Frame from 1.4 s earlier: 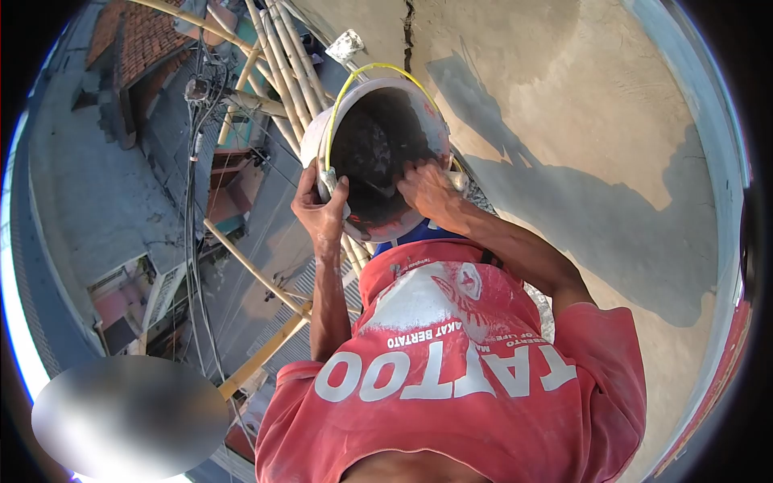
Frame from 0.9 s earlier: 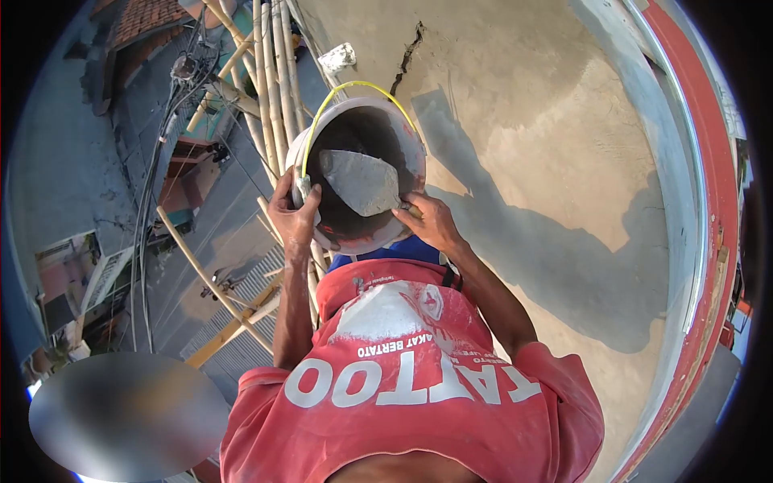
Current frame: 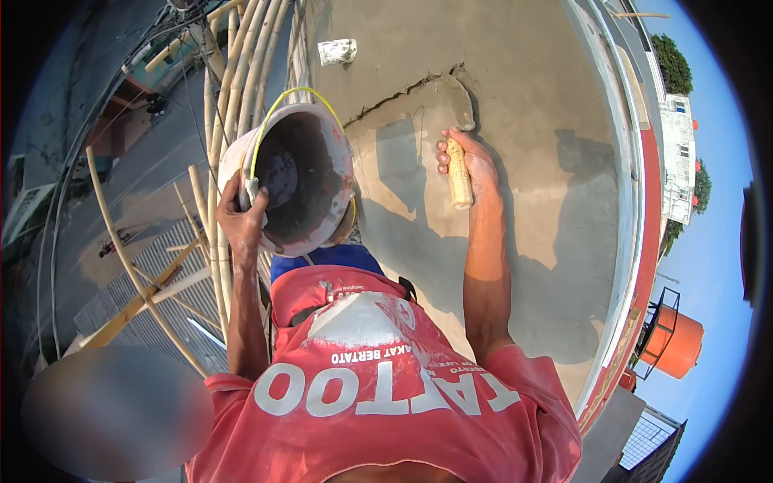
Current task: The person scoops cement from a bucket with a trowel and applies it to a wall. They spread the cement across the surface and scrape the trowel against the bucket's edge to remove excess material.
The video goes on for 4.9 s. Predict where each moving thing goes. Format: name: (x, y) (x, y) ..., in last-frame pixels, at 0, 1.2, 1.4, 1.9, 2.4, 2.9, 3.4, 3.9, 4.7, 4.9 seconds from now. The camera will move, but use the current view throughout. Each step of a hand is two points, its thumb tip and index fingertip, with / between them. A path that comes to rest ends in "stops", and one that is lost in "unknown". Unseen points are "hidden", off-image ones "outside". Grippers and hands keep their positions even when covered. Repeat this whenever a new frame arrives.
white bucket with yellow handle: (290, 179) (286, 177) (283, 177) (282, 177) (287, 178) (297, 179) (304, 186) (320, 183) (351, 177) (358, 178)
pointed trowel with wooden handle: (454, 128) (455, 124) (478, 129) (487, 130) (489, 142) (478, 157) (477, 173) (461, 172) (352, 194) (346, 188)
left hand: (262, 190)/(245, 171) (263, 187)/(246, 169) (262, 186)/(246, 168) (261, 186)/(246, 168) (266, 189)/(250, 170) (270, 190)/(253, 169) (273, 197)/(255, 175) (280, 189)/(266, 166) (309, 178)/(293, 148) (319, 180)/(305, 150)
right hand: (453, 130)/(446, 135) (457, 124)/(448, 131) (483, 127)/(470, 130) (486, 131)/(472, 137) (486, 148)/(471, 157) (470, 160)/(455, 167) (471, 181)/(454, 187) (455, 188)/(437, 193) (368, 211)/(375, 196) (361, 213)/(367, 200)

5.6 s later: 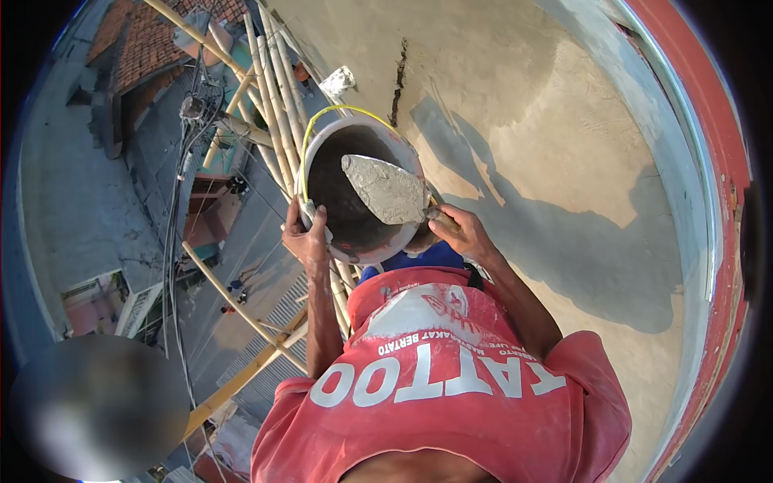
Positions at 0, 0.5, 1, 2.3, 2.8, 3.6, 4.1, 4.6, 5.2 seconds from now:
white bucket with yellow handle: (358, 191) (348, 196) (336, 221) (330, 229) (326, 232) (330, 227) (344, 213) (354, 222) (362, 227)
pointed trowel with wooden handle: (402, 198) (436, 150) (412, 93) (405, 90) (405, 97) (425, 136) (395, 192) (411, 187) (409, 237)
left hand: (322, 207)/(300, 193) (313, 215)/(295, 202) (304, 247)/(285, 235) (296, 258)/(279, 246) (294, 260)/(277, 250) (302, 253)/(283, 244) (315, 236)/(296, 223) (334, 232)/(314, 213) (350, 226)/(332, 202)
right hand: (430, 225)/(435, 216) (440, 170)/(440, 168) (403, 123)/(418, 119) (391, 119)/(402, 119) (392, 122)/(400, 122) (413, 162)/(421, 161) (430, 220)/(432, 205) (431, 187)/(427, 174) (416, 250)/(402, 241)

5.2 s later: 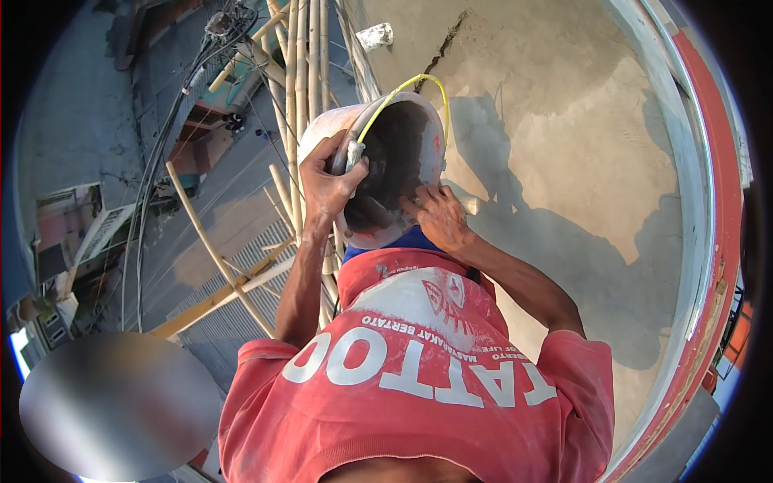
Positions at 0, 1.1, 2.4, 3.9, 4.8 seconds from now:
white bucket with yellow handle: (377, 167) (335, 164) (330, 155) (348, 143) (352, 141)
pointed trowel with wooden handle: (413, 197) (476, 109) (474, 88) (478, 124) (510, 134)
left hand: (365, 162)/(352, 133) (309, 175)/(291, 164) (305, 169)/(288, 159) (313, 152)/(299, 137) (311, 148)/(298, 130)
right hand: (417, 212)/(405, 199) (463, 130)/(473, 124) (462, 102)/(471, 111) (463, 141)/(471, 148) (481, 148)/(489, 154)

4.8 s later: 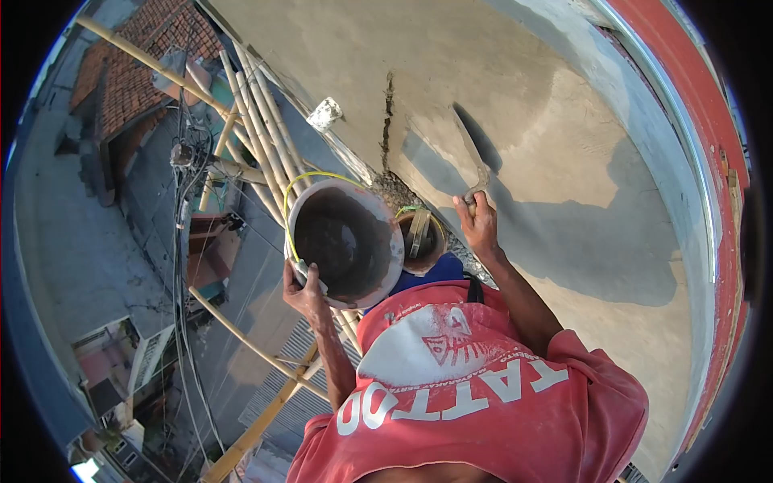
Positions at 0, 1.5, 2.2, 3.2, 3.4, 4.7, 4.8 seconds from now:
white bucket with yellow handle: (344, 243) (339, 260) (339, 257) (345, 269) (362, 277) (403, 278) (405, 273)
pointed trowel with wooden handle: (477, 171) (395, 109) (395, 121) (428, 191) (431, 205) (423, 249) (419, 253)
left hand: (313, 265)/(295, 252) (310, 288)/(293, 279) (311, 284)/(291, 276) (332, 295)/(313, 288) (349, 297)/(329, 290) (388, 288)/(364, 275) (392, 283)/(368, 271)
right hand: (457, 199)/(466, 199) (385, 130)/(393, 133) (389, 141)/(399, 144) (430, 215)/(441, 215) (440, 224)/(451, 228) (435, 244)/(433, 240) (433, 249)/(431, 247)

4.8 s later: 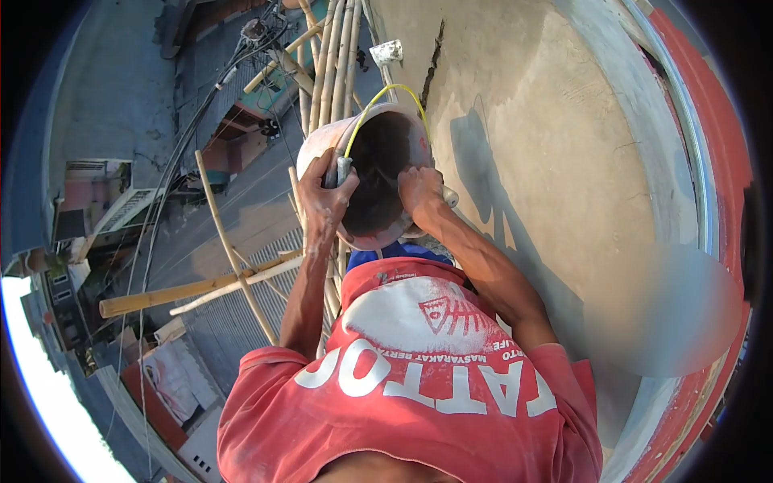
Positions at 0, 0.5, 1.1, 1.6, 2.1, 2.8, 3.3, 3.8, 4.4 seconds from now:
white bucket with yellow handle: (368, 174) (377, 177) (371, 196) (374, 200) (380, 195) (374, 185) (370, 166) (366, 156) (365, 166)
pointed trowel with wooden handle: (396, 181) (400, 180) (382, 192) (385, 205) (379, 215) (421, 208) (438, 147) (425, 156) (431, 151)
left hand: (351, 174)/(338, 154) (339, 171)/(326, 154) (352, 193)/(339, 167) (350, 193)/(339, 174) (356, 195)/(343, 174) (345, 187)/(334, 173) (360, 175)/(353, 170) (357, 168)/(345, 167) (352, 175)/(341, 175)
right hand: (410, 183)/(410, 182) (420, 178)/(421, 177) (389, 197)/(389, 196) (401, 212)/(402, 211) (388, 226)/(389, 225) (436, 235)/(440, 228) (432, 167)/(435, 172) (421, 164)/(422, 171) (428, 153)/(427, 161)

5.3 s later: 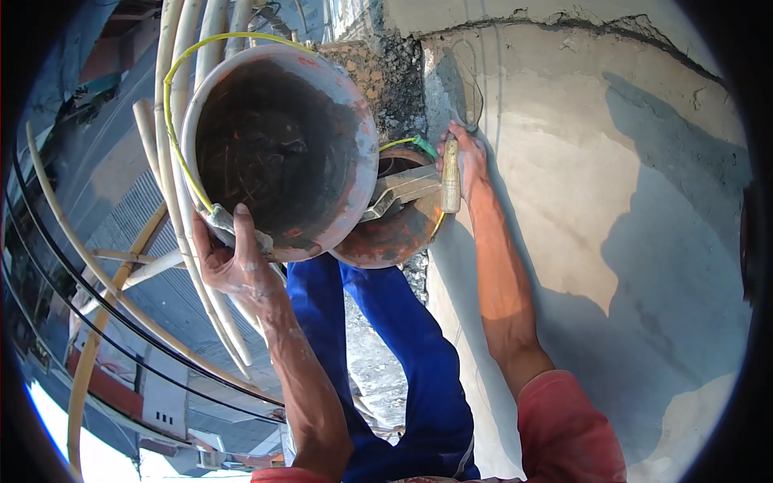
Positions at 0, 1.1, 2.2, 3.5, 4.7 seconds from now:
pointed trowel with wooden handle: (459, 118) (493, 117) (479, 162) (520, 218) (394, 201)
left hand: (241, 206)/(205, 194) (245, 206)/(206, 194) (245, 211)/(208, 198) (236, 220)/(197, 208) (251, 221)/(213, 199)
right hand: (452, 123)/(444, 136) (483, 119)/(471, 145) (471, 169)/(457, 194) (487, 237)/(475, 232) (412, 250)/(414, 228)

